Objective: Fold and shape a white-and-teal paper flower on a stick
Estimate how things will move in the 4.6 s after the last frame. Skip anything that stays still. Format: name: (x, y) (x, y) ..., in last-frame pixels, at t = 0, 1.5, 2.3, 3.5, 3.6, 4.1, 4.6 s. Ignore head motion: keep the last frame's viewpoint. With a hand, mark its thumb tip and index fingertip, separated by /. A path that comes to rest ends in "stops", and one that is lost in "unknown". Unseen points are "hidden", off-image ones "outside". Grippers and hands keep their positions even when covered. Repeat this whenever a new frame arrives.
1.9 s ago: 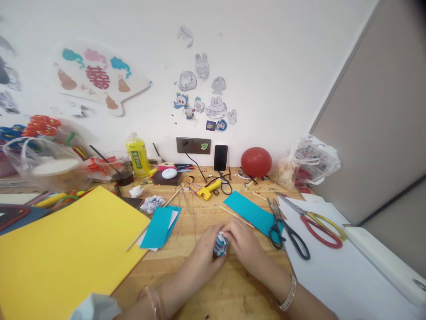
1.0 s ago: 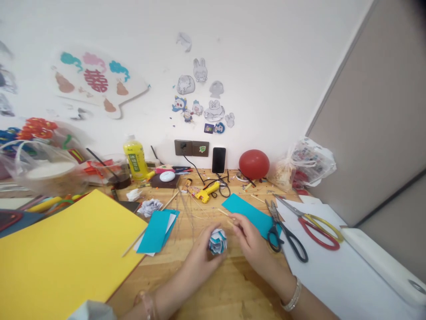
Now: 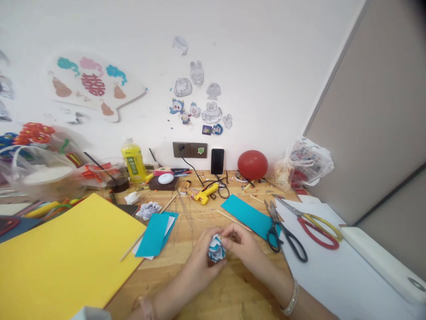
short pale wooden stick: (226, 236) (245, 207) stops
thin tan wooden stick: (256, 199) (251, 194) (226, 240) (225, 242) (225, 242) (226, 242) hidden
right hand: (220, 239)/(223, 239) (252, 196)/(250, 195) (225, 242)/(223, 243) (228, 243)/(220, 248) (228, 244)/(221, 248) stops

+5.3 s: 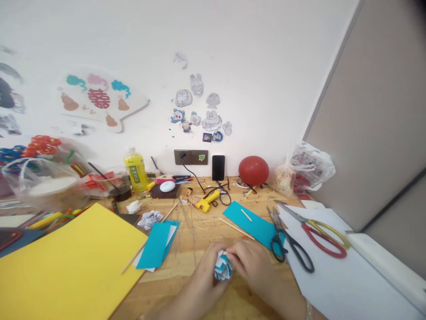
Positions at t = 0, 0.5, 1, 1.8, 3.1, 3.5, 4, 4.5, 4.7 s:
thin tan wooden stick: hidden hidden (240, 239) (233, 253) (228, 258) hidden hidden hidden hidden
left hand: (224, 275)/(231, 250) (225, 275)/(229, 245) (223, 276)/(226, 244) (228, 272)/(221, 247) stops
right hand: (226, 251)/(230, 262) (230, 252)/(227, 257) (242, 241)/(234, 242) (230, 256)/(231, 259) (234, 260)/(229, 262) (234, 259)/(227, 260) (233, 260)/(228, 261) (234, 257)/(230, 263) (233, 257)/(230, 264)

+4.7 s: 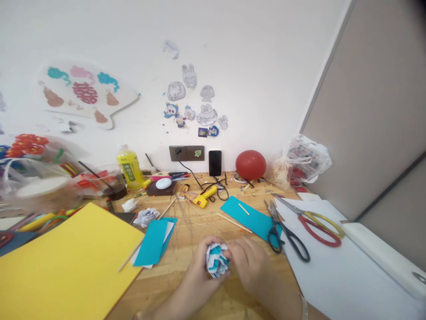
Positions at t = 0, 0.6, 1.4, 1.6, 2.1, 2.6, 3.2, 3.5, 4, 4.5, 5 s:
white-and-teal paper flower: (217, 260) (214, 262) (213, 270) (213, 270) (218, 273) (221, 273) stops
thin tan wooden stick: hidden (241, 237) (229, 268) (231, 267) (237, 259) (227, 259) (228, 261) hidden hidden hidden (235, 268)
left hand: (226, 270)/(219, 244) (226, 270)/(216, 247) (221, 272)/(215, 254) (223, 273)/(217, 253) (226, 283)/(224, 259) (222, 288)/(231, 259) (220, 287)/(230, 262) (221, 285)/(229, 261) (220, 285)/(230, 262) (221, 284)/(230, 261) (224, 282)/(231, 264)
right hand: (230, 251)/(227, 258) (245, 240)/(238, 241) (235, 273)/(221, 262) (237, 273)/(223, 262) (235, 264)/(227, 262) (229, 264)/(230, 266) (227, 260)/(232, 268) (227, 263)/(229, 272) (226, 265)/(231, 275) (227, 264)/(231, 271) (222, 266)/(228, 275)

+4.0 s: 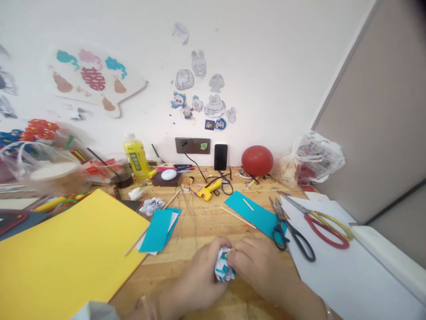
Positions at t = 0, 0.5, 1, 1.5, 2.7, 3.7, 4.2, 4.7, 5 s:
white-and-teal paper flower: (224, 265) (226, 265) (226, 267) (227, 266) (228, 266) (222, 255) (222, 257) (224, 259) (224, 260)
thin tan wooden stick: hidden hidden (239, 261) hidden hidden (237, 247) (239, 252) stops
left hand: (222, 277)/(233, 255) (224, 276)/(233, 254) (227, 273)/(234, 257) (226, 274)/(233, 256) (225, 271)/(233, 250) (232, 269)/(229, 242) (228, 267)/(231, 247) (228, 266)/(232, 251) (229, 266)/(232, 252)
right hand: (230, 258)/(234, 267) (232, 256)/(234, 264) (226, 258)/(231, 267) (230, 258)/(233, 265) (229, 250)/(231, 245) (232, 247)/(232, 251) (230, 254)/(234, 258) (231, 252)/(237, 261) (229, 249)/(237, 261)

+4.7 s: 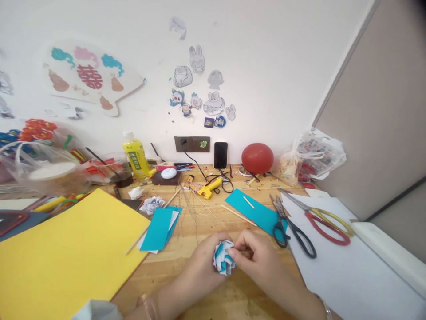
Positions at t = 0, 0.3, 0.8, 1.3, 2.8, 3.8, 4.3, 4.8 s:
thin tan wooden stick: (241, 249) (241, 250) (240, 251) (243, 252) (236, 240) hidden hidden (231, 246)
left hand: (229, 264)/(232, 248) (230, 264)/(233, 250) (226, 263)/(232, 247) (227, 261)/(232, 250) (229, 261)/(228, 239) (226, 267)/(229, 244) stops
right hand: (231, 249)/(238, 258) (230, 246)/(238, 258) (230, 251)/(236, 257) (231, 249)/(238, 260) (232, 244)/(229, 242) (240, 254)/(227, 247) (241, 255)/(231, 251) (238, 249)/(236, 257)

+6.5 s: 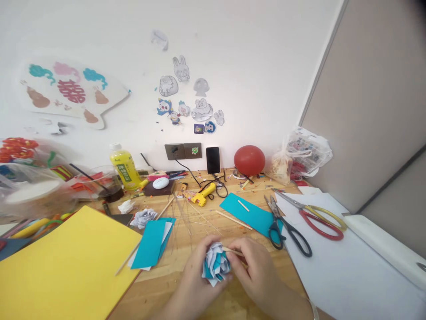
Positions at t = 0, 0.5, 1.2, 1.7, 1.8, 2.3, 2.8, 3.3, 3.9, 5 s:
thin tan wooden stick: (232, 252) (223, 251) (225, 251) (223, 248) (223, 249) (226, 244) (229, 239) (233, 233) (228, 247) (224, 249)
left hand: (226, 271)/(219, 243) (228, 275)/(221, 250) (227, 276)/(219, 249) (225, 275)/(218, 248) (226, 276)/(219, 249) (226, 273)/(218, 250) (227, 275)/(219, 253) (222, 269)/(215, 238) (223, 268)/(216, 244) (217, 269)/(218, 247)
right hand: (230, 253)/(227, 255) (228, 253)/(227, 261) (226, 255)/(220, 259) (228, 251)/(223, 257) (227, 253)/(222, 257) (227, 249)/(222, 256) (225, 247)/(224, 260) (236, 237)/(234, 238) (224, 254)/(225, 253) (231, 251)/(225, 258)

